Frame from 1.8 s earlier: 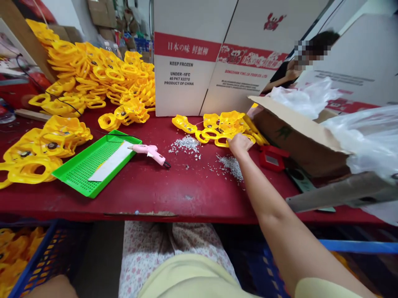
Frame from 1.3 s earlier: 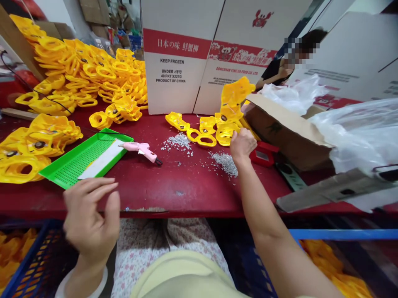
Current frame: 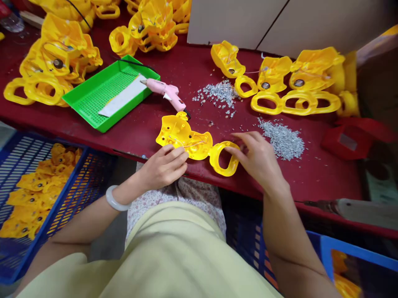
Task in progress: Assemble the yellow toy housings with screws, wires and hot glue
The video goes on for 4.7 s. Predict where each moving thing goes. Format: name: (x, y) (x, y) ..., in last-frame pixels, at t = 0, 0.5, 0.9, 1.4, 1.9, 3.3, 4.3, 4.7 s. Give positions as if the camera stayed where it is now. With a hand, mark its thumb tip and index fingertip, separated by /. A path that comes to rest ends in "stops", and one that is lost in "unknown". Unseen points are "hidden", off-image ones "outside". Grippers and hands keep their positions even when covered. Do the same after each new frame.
small round speaker with wires: hidden hidden hidden (212, 167) (223, 160) (195, 144) stops
left hand: (184, 167)/(187, 167) (190, 160)/(190, 161) (190, 161)/(191, 164) (181, 144)/(182, 141) (191, 131)/(194, 132) (186, 150)/(185, 153) (185, 153)/(185, 156) (184, 151)/(184, 157)
right hand: (229, 145)/(231, 135) (190, 178)/(190, 168) (190, 176)/(189, 172) (213, 173)/(211, 164) (223, 166)/(225, 158) (199, 144)/(197, 145) (201, 142)/(207, 132) (193, 148)/(206, 141)

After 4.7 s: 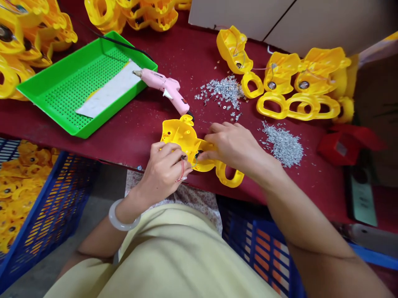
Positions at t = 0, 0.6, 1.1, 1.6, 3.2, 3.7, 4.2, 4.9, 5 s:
yellow toy housing with ring handle: (195, 151) (204, 148) (204, 148) (204, 148) (204, 148) (204, 148) (204, 148) (210, 150) (211, 147)
gray electric screwdriver: (376, 238) (376, 238) outside outside (360, 281) outside outside (391, 178) (391, 160)
small round speaker with wires: (198, 155) (205, 150) stops
left hand: (189, 165)/(187, 170) (189, 146)/(184, 144) (218, 106)/(222, 105) (218, 97)/(218, 102) (219, 202)/(216, 205) (217, 209)/(210, 208) (218, 214)/(214, 208) (217, 171)/(220, 148) (213, 162)/(215, 143)

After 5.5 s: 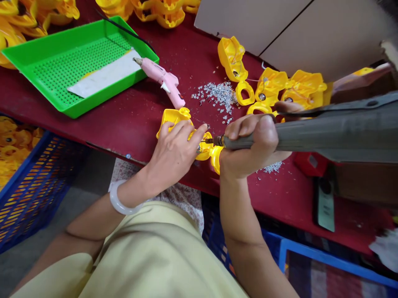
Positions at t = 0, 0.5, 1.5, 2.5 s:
yellow toy housing with ring handle: (200, 145) (200, 144) (198, 142) (190, 141)
gray electric screwdriver: (314, 135) (301, 121) outside outside
left hand: (197, 145)/(205, 127) (198, 145)/(205, 127) (201, 147)/(206, 134) (205, 105)/(209, 106)
right hand: (266, 118)/(281, 101) (257, 108)/(267, 102) (318, 146)/(348, 135) (355, 214)/outside

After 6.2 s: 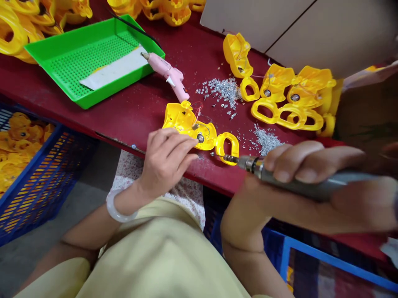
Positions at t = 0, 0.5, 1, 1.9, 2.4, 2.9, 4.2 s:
yellow toy housing with ring handle: (200, 135) (201, 137) (204, 138) (194, 138) (194, 138) (193, 139) (188, 148)
gray electric screwdriver: (320, 182) (292, 138) (272, 136) (384, 208) (363, 239) stops
left hand: (197, 157)/(197, 147) (190, 143)/(185, 147) (190, 142)/(185, 147) unknown
right hand: (359, 177)/(383, 152) (265, 128)/(286, 115) (254, 127)/(248, 138) (329, 180)/(361, 173) unknown

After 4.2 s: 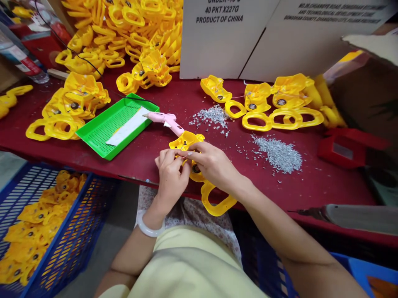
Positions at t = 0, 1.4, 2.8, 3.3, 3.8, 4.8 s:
yellow toy housing with ring handle: (198, 171) (205, 172) (201, 170) (201, 170) (201, 170) (205, 166)
gray electric screwdriver: (361, 219) (361, 219) (361, 219) (361, 219) outside (360, 175)
left hand: (187, 160)/(188, 162) (203, 169)/(194, 150) (195, 155)/(195, 155) (196, 155)/(197, 156) (200, 154)/(199, 154) (215, 181)/(216, 174)
right hand: (192, 155)/(179, 153) (194, 148)/(189, 148) (202, 148)/(198, 151) (210, 150)/(204, 149) (376, 194)/(377, 170) (338, 150)/(337, 147)

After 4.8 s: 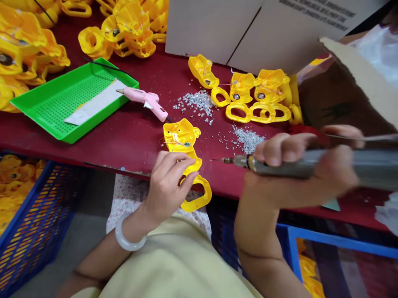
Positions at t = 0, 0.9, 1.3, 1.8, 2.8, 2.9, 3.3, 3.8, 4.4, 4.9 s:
gray electric screwdriver: (326, 166) (320, 200) (305, 152) (311, 106) (313, 87) (314, 85) (308, 81) (287, 75) hidden hidden
left hand: (195, 171)/(197, 163) (208, 177)/(208, 175) (181, 149)/(185, 142) (180, 144)/(183, 145) (182, 138)/(179, 145) (182, 138)/(180, 145) (182, 140)/(180, 145) (182, 139)/(179, 146) (179, 141)/(176, 147) (164, 136)/(168, 134)
right hand: (320, 141)/(319, 138) (387, 187)/(380, 164) (315, 125)/(314, 119) (265, 99)/(277, 94) (206, 99)/(205, 96) (212, 97)/(209, 97) (214, 96)/(214, 96) (205, 98)/(208, 103) (271, 100)/(286, 90) unknown

